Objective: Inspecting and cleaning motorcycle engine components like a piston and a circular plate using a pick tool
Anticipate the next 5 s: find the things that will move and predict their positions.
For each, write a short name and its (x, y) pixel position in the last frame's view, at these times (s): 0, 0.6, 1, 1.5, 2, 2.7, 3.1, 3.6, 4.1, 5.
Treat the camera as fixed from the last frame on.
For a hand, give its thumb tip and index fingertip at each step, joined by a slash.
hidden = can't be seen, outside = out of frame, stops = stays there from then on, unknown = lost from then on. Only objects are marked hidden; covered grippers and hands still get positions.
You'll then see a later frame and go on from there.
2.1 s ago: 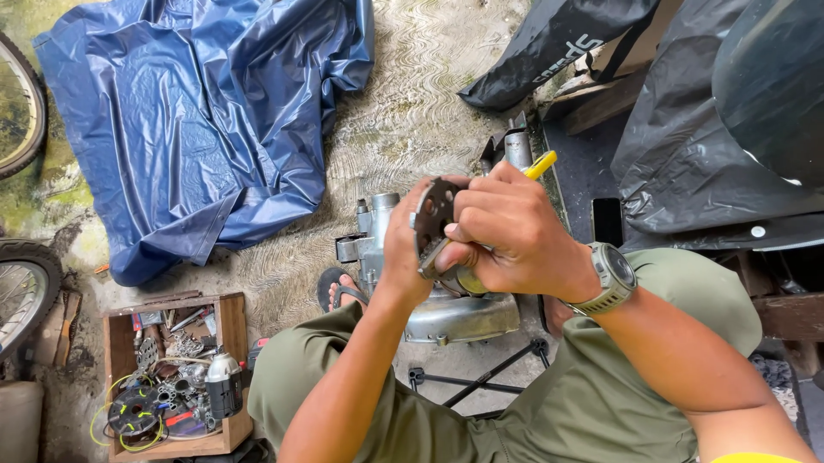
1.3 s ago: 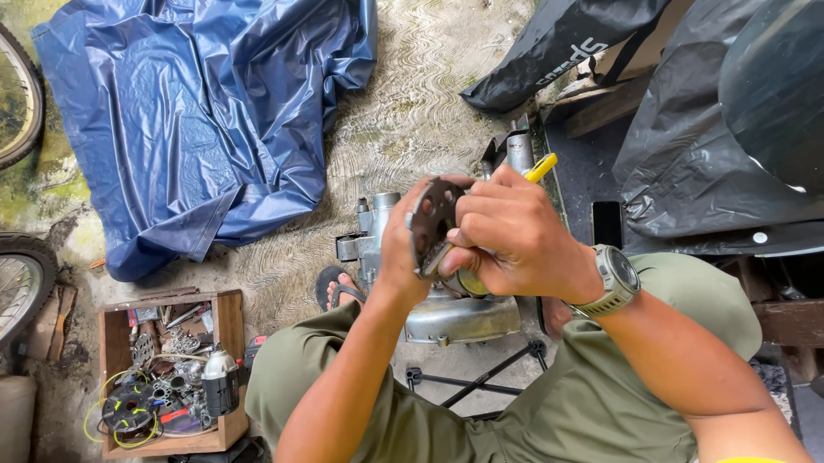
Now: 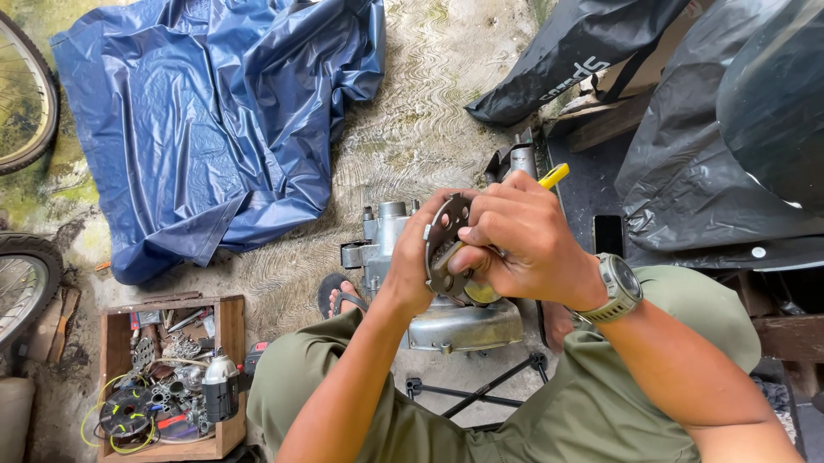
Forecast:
round perforated metal plate: (447, 240) (452, 228) (450, 229) (445, 224) (450, 230) (448, 233) (448, 231) (454, 227) stops
left hand: (467, 223)/(482, 197) (444, 206)/(466, 188) (442, 199)/(470, 176) (440, 207)/(464, 183) (440, 211)/(467, 199) (445, 200)/(468, 210) (440, 198)/(468, 203) (400, 207)/(419, 208) (384, 229)/(402, 227) (380, 240)/(401, 232)
right hand: (448, 262)/(473, 245) (455, 259)/(470, 236) (457, 244)/(463, 223) (462, 228)/(456, 224) (461, 232)/(458, 227) (462, 232)/(459, 227) (466, 225)/(462, 226) (465, 229)/(466, 231) (463, 212)/(461, 213) (462, 211)/(468, 215)

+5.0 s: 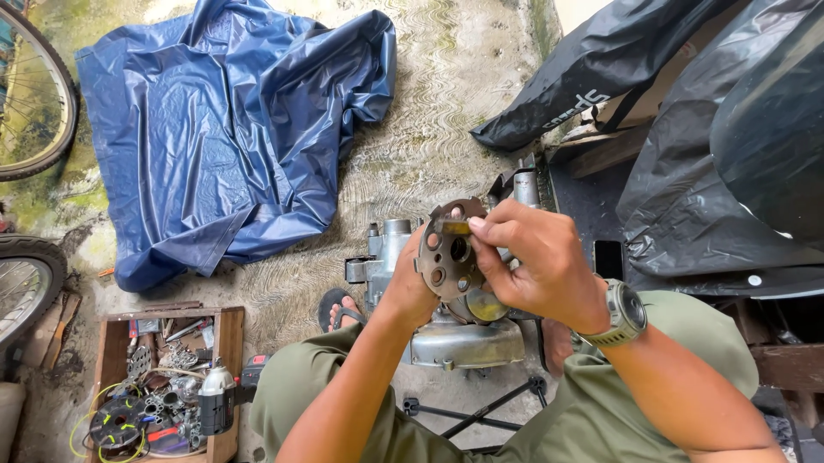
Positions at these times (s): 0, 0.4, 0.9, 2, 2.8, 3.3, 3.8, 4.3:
round perforated metal plate: (456, 248) (452, 250) (441, 235) (436, 231) (442, 238) (439, 240) stops
yellow-handled scraping tool: (506, 231) (510, 226) (494, 210) (502, 196) (515, 198) stops
left hand: (385, 261)/(406, 254) (427, 227)/(454, 215) (427, 216)/(455, 199) (424, 210)/(451, 201) (447, 218)/(475, 219) (429, 207)/(470, 215) (431, 188)/(468, 214) (429, 219)/(461, 217)
right hand: (469, 237)/(475, 241) (472, 223)/(482, 227) (455, 210)/(462, 216) (463, 197)/(466, 199) (479, 196)/(482, 202) (477, 198)/(485, 206) (477, 202)/(484, 208) (474, 206)/(482, 213)

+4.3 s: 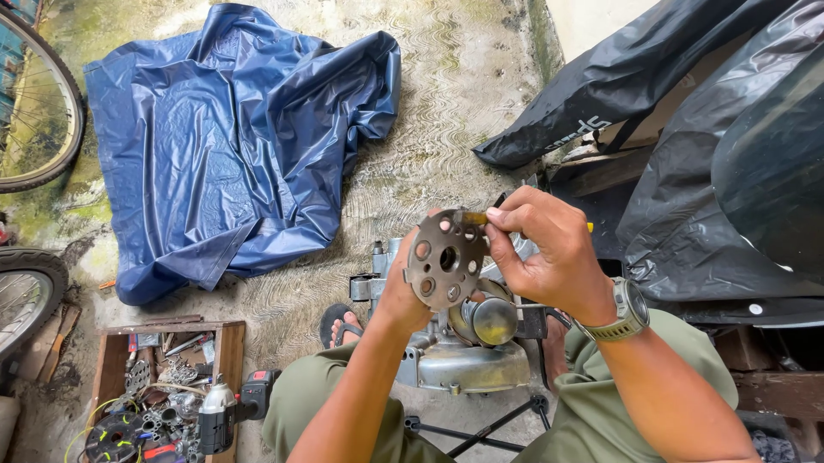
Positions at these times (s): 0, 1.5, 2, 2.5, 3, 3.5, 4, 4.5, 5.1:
round perforated metal plate: (447, 258) (436, 250) (432, 249) (431, 245) (415, 257) (433, 237) (446, 247) (441, 260) (422, 268)
yellow-handled scraping tool: (523, 223) (520, 231) (520, 231) (511, 238) (502, 240) (522, 227) (534, 223) (520, 242) (501, 242)
left hand: (438, 234)/(469, 232) (428, 219)/(461, 210) (421, 220)/(459, 203) (424, 226)/(456, 198) (389, 231)/(434, 202) (411, 215)/(454, 194) (427, 233)/(466, 210) (427, 252)/(463, 225) (421, 260)/(449, 227)
right hand: (484, 224)/(491, 230) (482, 237)/(489, 243) (483, 243)/(492, 247) (475, 259)/(474, 260) (471, 263)/(465, 262) (489, 246)/(485, 247) (500, 242)/(499, 243) (491, 262)/(487, 268) (475, 265)/(470, 271)

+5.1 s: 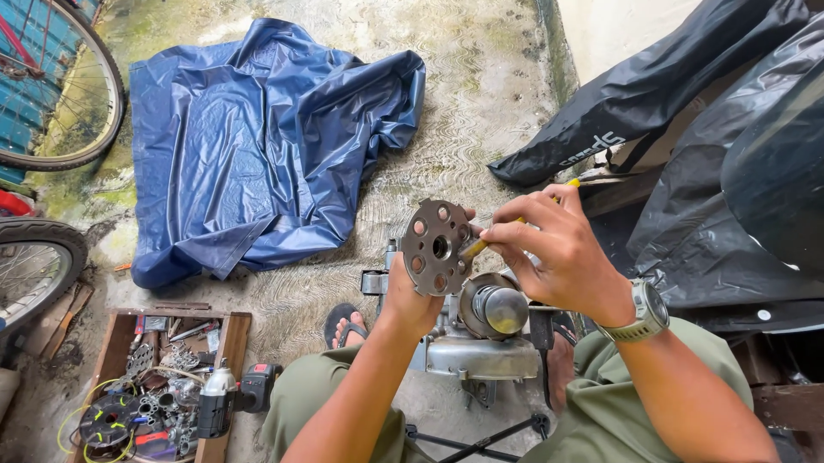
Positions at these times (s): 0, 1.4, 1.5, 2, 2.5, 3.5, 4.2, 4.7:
yellow-handled scraping tool: (518, 221) (527, 225) (525, 228) (527, 226) (520, 238) (520, 230) (520, 231) (511, 244)
right hand: (491, 242)/(486, 247) (503, 246)/(496, 250) (499, 250)/(493, 256) (501, 245)/(493, 251) (496, 258)/(483, 263) (497, 250)/(485, 252) (497, 251)/(485, 255) (487, 267)/(479, 270)

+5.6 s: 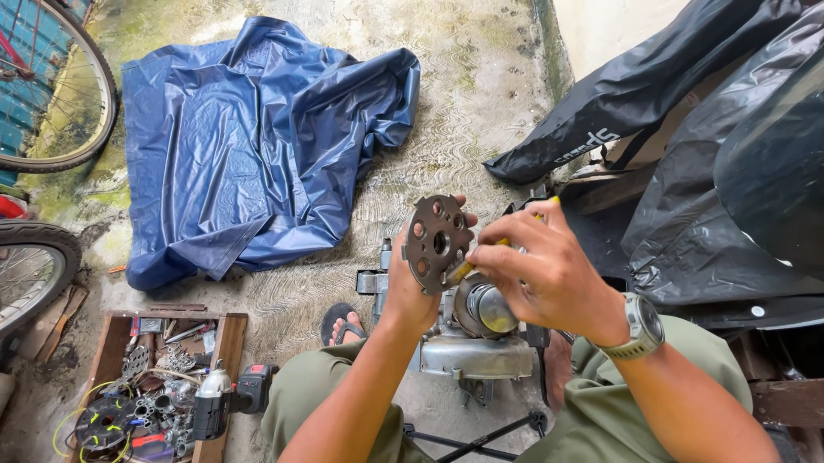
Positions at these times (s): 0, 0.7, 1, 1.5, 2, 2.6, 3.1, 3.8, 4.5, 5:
round perforated metal plate: (438, 243) (440, 242) (439, 241) (446, 245) (458, 254) (447, 247) (458, 256) (452, 252) (454, 255) (467, 262)
yellow-handled scraping tool: (503, 240) (502, 240) (504, 237) (500, 242) (505, 235) (506, 239) (509, 234) (500, 248) (504, 251) (526, 248)
left hand: (438, 222)/(461, 200) (437, 216)/(461, 198) (437, 216)/(461, 198) (441, 219)/(468, 202) (456, 225)/(479, 208) (453, 230)/(468, 203) (457, 227)/(478, 211) (445, 222)/(477, 209) (454, 230)/(477, 208) (458, 230)/(484, 217)
right hand: (480, 261)/(468, 263) (479, 260)/(471, 265) (479, 258)/(473, 261) (478, 264)/(469, 267) (482, 255)/(476, 256) (483, 257)/(476, 265) (487, 253)/(479, 256) (484, 256)/(481, 262) (482, 257)/(483, 259) (494, 238)/(499, 237)

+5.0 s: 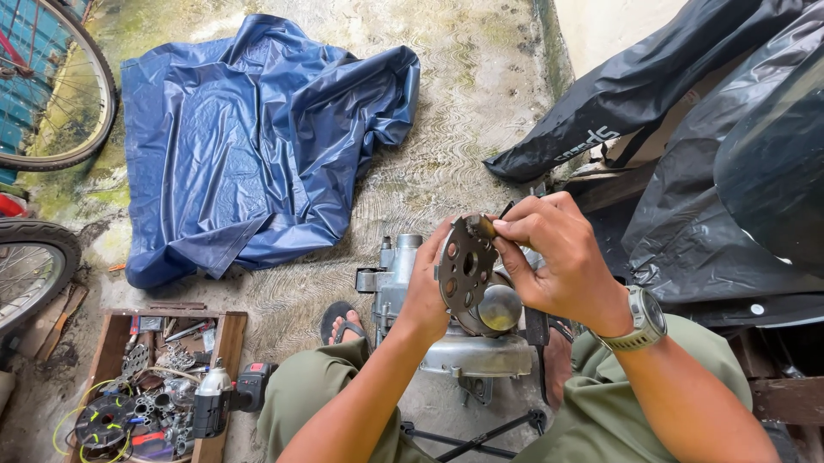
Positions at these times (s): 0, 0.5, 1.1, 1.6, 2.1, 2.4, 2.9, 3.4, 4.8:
round perforated metal plate: (467, 262) (460, 259) (461, 259) (462, 261) (468, 258) (487, 261) (488, 265) (491, 280) (497, 306)
yellow-handled scraping tool: (528, 248) (513, 260) (516, 262) (528, 255) (521, 273) (543, 285) (530, 315) (561, 311) (580, 335)
left hand: (459, 230)/(485, 216) (456, 229)/(484, 217) (463, 234)/(487, 217) (470, 242)/(486, 212) (473, 247)/(493, 208) (488, 258)/(502, 207) (493, 258)/(504, 215) (479, 271)/(493, 225) (509, 305)/(520, 248)
right hand: (495, 238)/(500, 237) (485, 254)/(490, 249) (487, 254)/(494, 253) (494, 241)/(505, 243) (490, 260)/(501, 265) (513, 268)/(526, 272) (507, 300)/(515, 308) (526, 292)/(541, 306) (542, 328)/(556, 326)

